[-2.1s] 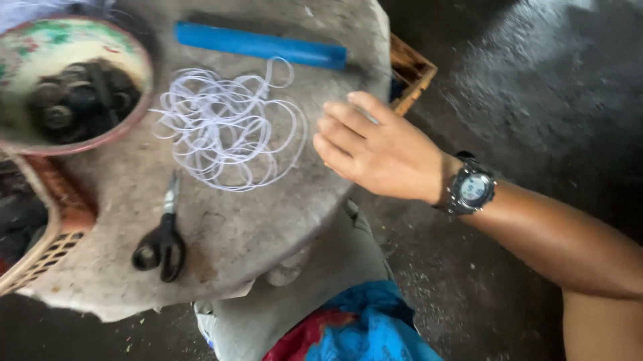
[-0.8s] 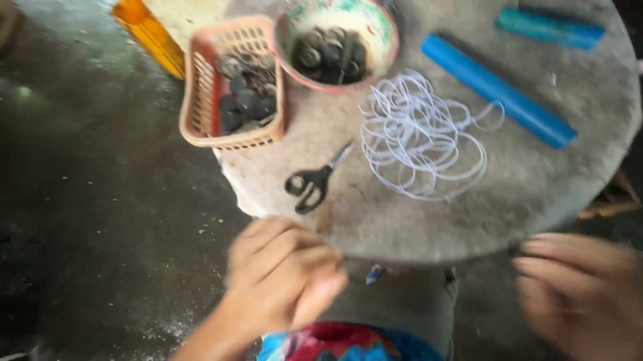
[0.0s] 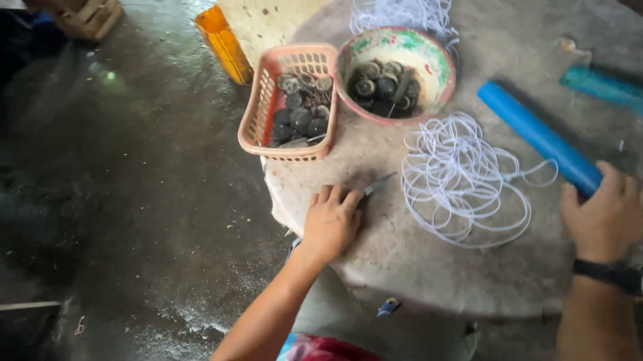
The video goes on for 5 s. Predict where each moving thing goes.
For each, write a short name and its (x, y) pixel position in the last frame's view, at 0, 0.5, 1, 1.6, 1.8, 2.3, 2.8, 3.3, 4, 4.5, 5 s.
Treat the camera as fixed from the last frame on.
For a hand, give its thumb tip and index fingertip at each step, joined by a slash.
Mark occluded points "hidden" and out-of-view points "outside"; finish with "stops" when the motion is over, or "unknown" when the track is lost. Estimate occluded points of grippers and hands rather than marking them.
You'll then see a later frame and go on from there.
round plastic bowl with pink rim: (395, 75) (400, 75) (412, 109) (401, 138) (401, 138) (391, 136) stops
long blue pipe: (548, 143) (584, 145) (554, 186) stops
black-handled scissors: (362, 195) (332, 205) stops
loose bundle of white string loops: (464, 178) (464, 178) (470, 184) (483, 199) stops
dark-handled awl: (402, 88) (402, 88) (402, 88) (402, 88) (402, 110) (401, 158) (311, 211) (364, 214) (367, 211) (415, 252) (411, 273)
dark round disc with pale-rimmed underside: hidden hidden hidden hidden hidden hidden hidden hidden (389, 259) (443, 240) (451, 247)
left hand: (359, 210)/(359, 195) (404, 123)/(398, 121) (432, 161)/(427, 156) (396, 136)/(407, 134) (411, 143)/(420, 141) (395, 150)/(394, 148) (310, 222)/(324, 203) (365, 226)/(368, 207) (375, 219)/(374, 192) (394, 271)/(418, 255) (408, 280)/(430, 265)
right hand: (572, 185)/(600, 166) (593, 198)/(625, 174) (493, 206)/(490, 201) (521, 239)/(528, 210) (479, 249)/(482, 225) (437, 142)/(430, 131) (413, 135)/(412, 133) (441, 195)/(436, 192) (388, 269)/(391, 245) (441, 256)/(457, 238) (456, 261)/(471, 250)

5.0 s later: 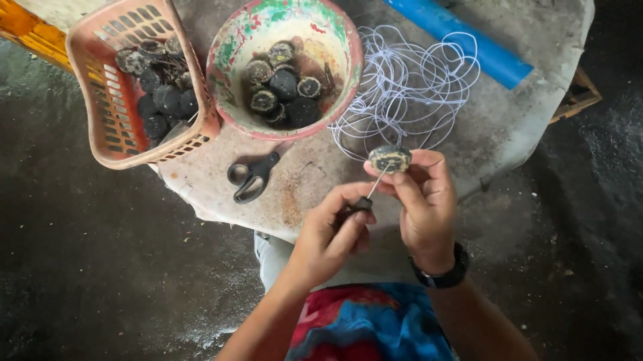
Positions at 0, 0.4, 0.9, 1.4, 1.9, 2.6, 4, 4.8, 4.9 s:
dark-handled awl: (360, 207) (345, 221) (358, 211) (360, 218) (361, 216) (356, 223) (364, 125) (328, 126) (331, 132)
dark round disc with pale-rimmed underside: (389, 158) (399, 151) (391, 155) (378, 185) (377, 190) (377, 198) (375, 92) (331, 82) (330, 85)
left hand: (360, 214)/(374, 188) (337, 209)/(363, 189) (357, 220)/(367, 190) (363, 223)/(375, 190) (367, 218)/(374, 221) (367, 219)/(367, 228) (375, 120)/(376, 110) (348, 106)/(343, 110) (355, 114)/(343, 108)
right hand: (399, 170)/(409, 150) (408, 165)/(421, 148) (403, 168)/(412, 151) (393, 202)/(395, 191) (392, 205)/(390, 200) (398, 212)/(396, 202) outside/(554, 14) (575, 30)/(546, 44) (563, 36)/(544, 48)

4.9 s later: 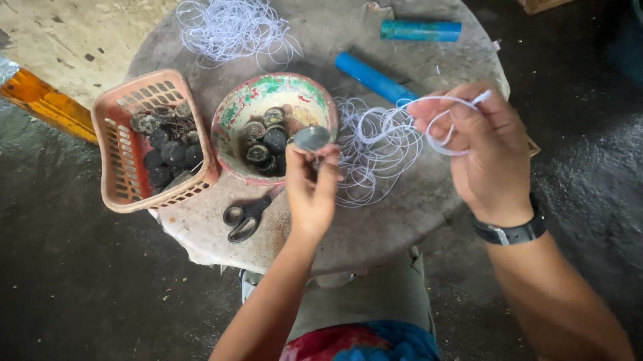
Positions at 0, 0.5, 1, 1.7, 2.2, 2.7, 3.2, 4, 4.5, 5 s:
dark-handled awl: (312, 168) (299, 170) (287, 187) (270, 211) (328, 221) hidden hidden hidden hidden hidden
dark round disc with pale-rimmed underside: (311, 137) (299, 142) (215, 171) (259, 187) (330, 199) (369, 238) (366, 231) (354, 235) (365, 226) (386, 225)
knotted white string loop: (440, 115) (391, 146) (346, 169) (359, 195) (430, 213) (420, 215) (402, 233) (428, 218) (413, 224) (398, 246)
left hand: (331, 157)/(322, 154) (319, 152)/(316, 150) (248, 178)/(249, 173) (295, 196)/(300, 195) (345, 219)/(353, 210) (360, 245)/(359, 258) (359, 240)/(353, 257) (353, 239)/(355, 252) (362, 229)/(358, 248) (371, 249)/(385, 242)
right hand: (450, 105)/(442, 112) (440, 132)/(422, 131) (461, 129)/(445, 140) (410, 188)/(406, 188) (483, 163)/(460, 175) (489, 163)/(443, 174) (394, 221)/(380, 224) (462, 221)/(443, 209) (425, 225)/(414, 204) (397, 233)/(379, 216)

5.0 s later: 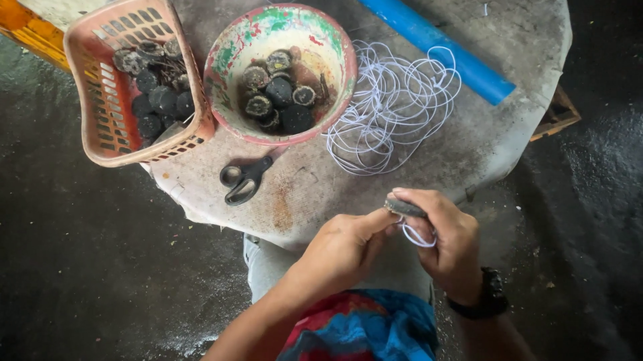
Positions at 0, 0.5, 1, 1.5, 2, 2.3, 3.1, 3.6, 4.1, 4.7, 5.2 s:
dark-handled awl: hidden (355, 224) (147, 123) hidden hidden hidden hidden hidden hidden (336, 214) (343, 219)
dark round disc with pale-rimmed underside: (405, 208) (409, 177) (380, 189) (373, 188) (375, 190) (374, 189) (381, 191) (383, 174) (393, 171) (380, 186) (380, 193)
knotted white string loop: (417, 234) (404, 204) (377, 215) (370, 213) (371, 211) (372, 208) (378, 213) (385, 202) (398, 212) (384, 226) (389, 231)
left hand: (384, 232)/(401, 225) (359, 237)/(374, 214) (136, 105)/(137, 103) (253, 109)/(255, 72) (283, 88)/(279, 62) (277, 48)/(292, 25) (323, 88)/(315, 95) (320, 114)/(324, 103) (361, 202)/(368, 196) (367, 204)/(363, 197) (370, 205)/(360, 190)
right hand: (418, 219)/(398, 196) (419, 190)/(401, 172) (386, 189)/(375, 182) (378, 188)/(369, 183) (380, 191)/(369, 184) (378, 190)/(369, 184) (384, 196)/(375, 184) (392, 175)/(376, 171) (402, 184)/(387, 176) (386, 203)/(378, 189) (382, 204)/(372, 200)

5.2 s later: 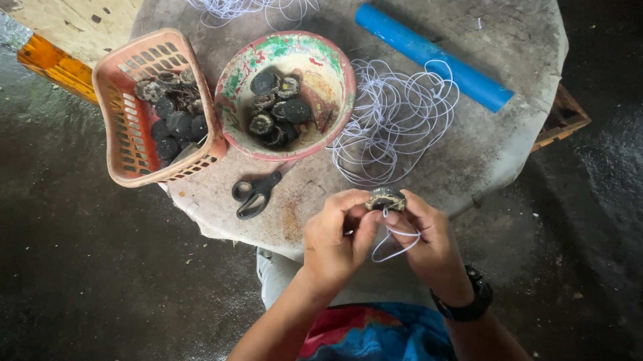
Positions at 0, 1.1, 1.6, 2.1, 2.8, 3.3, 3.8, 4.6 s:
dark-handled awl: (350, 227) (354, 243) (337, 220) (281, 249) (266, 255) (253, 260) (240, 275) hidden
dark round disc with pale-rimmed underside: (385, 201) (377, 208) (362, 206) (280, 197) (347, 272) (243, 213) (222, 231) (355, 243)
knotted white string loop: (395, 237) (407, 237) (407, 225) (352, 215) (315, 225) (333, 224) (336, 225) (563, 121)
left hand: (376, 213)/(365, 198) (362, 221)/(374, 214) (356, 209)/(358, 211) (268, 194)/(280, 211) (328, 259)/(333, 268) (235, 211)/(255, 220) (216, 233)/(233, 241) (353, 221)/(354, 236)
right hand: (387, 211)/(377, 208) (386, 215)/(382, 228) (390, 202)/(379, 212) (459, 235)/(451, 253) (360, 282)/(355, 220) (454, 242)/(448, 253) (452, 224)/(443, 223) (631, 149)/(641, 141)

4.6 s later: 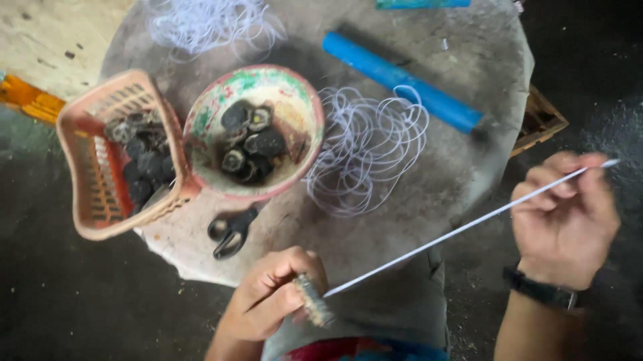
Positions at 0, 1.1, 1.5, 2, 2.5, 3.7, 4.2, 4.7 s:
dark-handled awl: hidden hidden (258, 123) (290, 148) (341, 189) (244, 304) (205, 328) (223, 315)
dark round disc with pale-rimmed underside: (313, 300) (437, 16) stops
knotted white string loop: (462, 229) (441, 87) (433, 88) stops
black round disc: (267, 142) (267, 142) (294, 154) (339, 174) (359, 169) (281, 283) (242, 315) (265, 292)
left hand: (303, 284)/(311, 293) (243, 109)/(235, 119) (262, 144)/(250, 121) (326, 168)/(317, 160) (341, 192)/(333, 188) (265, 298)/(261, 308) (226, 321)/(225, 327) (247, 305)/(245, 308)
right hand: (590, 174)/(597, 166) (477, 127)/(471, 117) (481, 130)/(488, 100) (356, 182)/(351, 159) (368, 182)/(378, 164) (376, 79)/(364, 80) (394, 73)/(399, 77) (373, 60)/(374, 71)

